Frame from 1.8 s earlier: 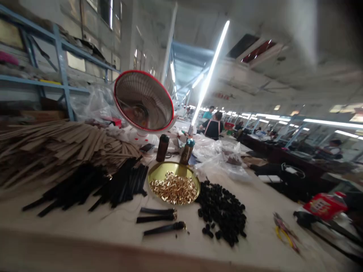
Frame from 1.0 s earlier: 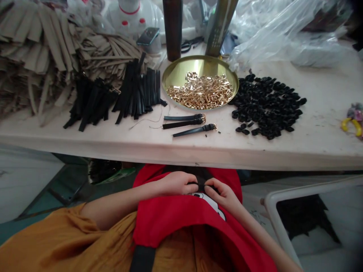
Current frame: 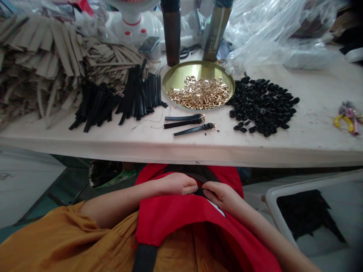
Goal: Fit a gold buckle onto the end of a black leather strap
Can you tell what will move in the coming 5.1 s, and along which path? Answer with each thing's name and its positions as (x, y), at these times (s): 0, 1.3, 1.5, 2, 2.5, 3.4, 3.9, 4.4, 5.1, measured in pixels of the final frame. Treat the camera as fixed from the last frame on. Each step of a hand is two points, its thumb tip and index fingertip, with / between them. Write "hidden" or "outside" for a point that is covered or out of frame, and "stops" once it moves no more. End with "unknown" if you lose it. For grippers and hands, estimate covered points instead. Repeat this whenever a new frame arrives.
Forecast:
black leather strap: (200, 191) (199, 186) (199, 190) (198, 195) (197, 200) (193, 204) (191, 185) (190, 184) (190, 181)
left hand: (197, 190)/(190, 195) (197, 185)/(193, 190) (196, 190)/(192, 195) (196, 197)/(195, 197) (194, 199)/(190, 202) (190, 202)/(184, 202) (189, 192)/(187, 188) (187, 184)/(183, 186) (188, 183)/(185, 186)
right hand: (204, 192)/(202, 197) (203, 186)/(201, 191) (202, 192)/(202, 198) (200, 192)/(202, 196) (202, 199)/(199, 202) (197, 204)/(200, 210) (195, 184)/(194, 187) (192, 184)/(193, 189) (194, 181)/(193, 185)

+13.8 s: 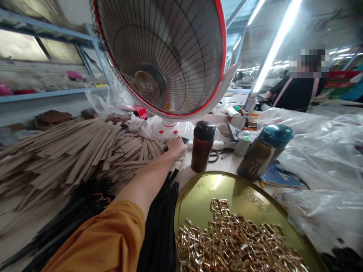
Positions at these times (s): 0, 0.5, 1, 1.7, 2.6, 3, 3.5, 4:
left hand: (186, 144)/(179, 138) (177, 177)/(174, 174) unknown

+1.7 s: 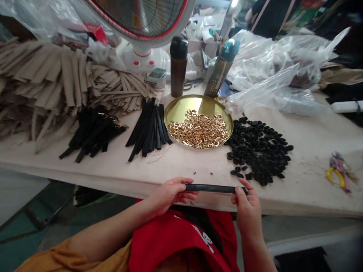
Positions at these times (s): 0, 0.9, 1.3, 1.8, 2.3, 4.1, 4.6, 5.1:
black leather strap: (214, 188) (199, 160) (209, 190) (215, 185) (207, 182) hidden hidden (185, 160)
small black keeper loop: hidden hidden (237, 177) (227, 181) (217, 182) hidden hidden hidden
left hand: (187, 189)/(192, 183) (200, 165)/(199, 169) (206, 194)/(209, 198) (211, 186)/(210, 196) (205, 182)/(202, 188) unknown
right hand: (239, 188)/(240, 180) (240, 184)/(238, 183) (237, 180)/(239, 182) (230, 182)/(229, 177) (216, 183)/(219, 181) (205, 135)/(204, 130) (209, 138)/(203, 135) (211, 138)/(210, 142)

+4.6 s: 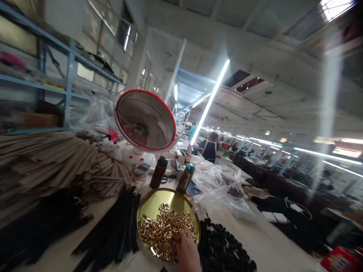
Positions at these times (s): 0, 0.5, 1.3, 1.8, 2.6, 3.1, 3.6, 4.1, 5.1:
gold buckle: hidden (184, 248) outside outside outside outside outside outside outside
right hand: (184, 245)/(178, 240) (186, 245)/(185, 252) outside outside outside outside outside outside outside

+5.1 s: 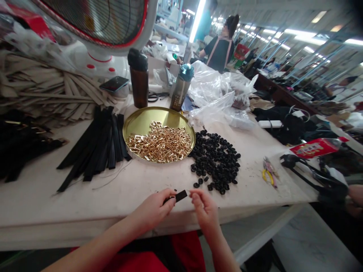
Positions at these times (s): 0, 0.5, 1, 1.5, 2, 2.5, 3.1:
black leather strap: (178, 197) (164, 206) (163, 212) (168, 206) (169, 210) (167, 219) (164, 228)
gold buckle: (172, 198) (156, 207) (153, 216) (161, 209) (164, 212) (156, 220) (154, 228)
small black keeper loop: hidden (208, 180) (175, 210) (179, 203) (178, 208) (176, 216) (172, 226)
left hand: (176, 201)/(179, 203) (162, 211)/(165, 209) (159, 221)/(162, 220) (162, 215)/(165, 214) (164, 217)/(166, 215) (162, 228)/(162, 230) (158, 234)/(159, 236)
right hand: (196, 195)/(191, 193) (205, 182)/(205, 176) (175, 213)/(178, 208) (176, 206)/(178, 204) (182, 205)/(180, 206) (180, 214)/(179, 213) (176, 223)/(176, 223)

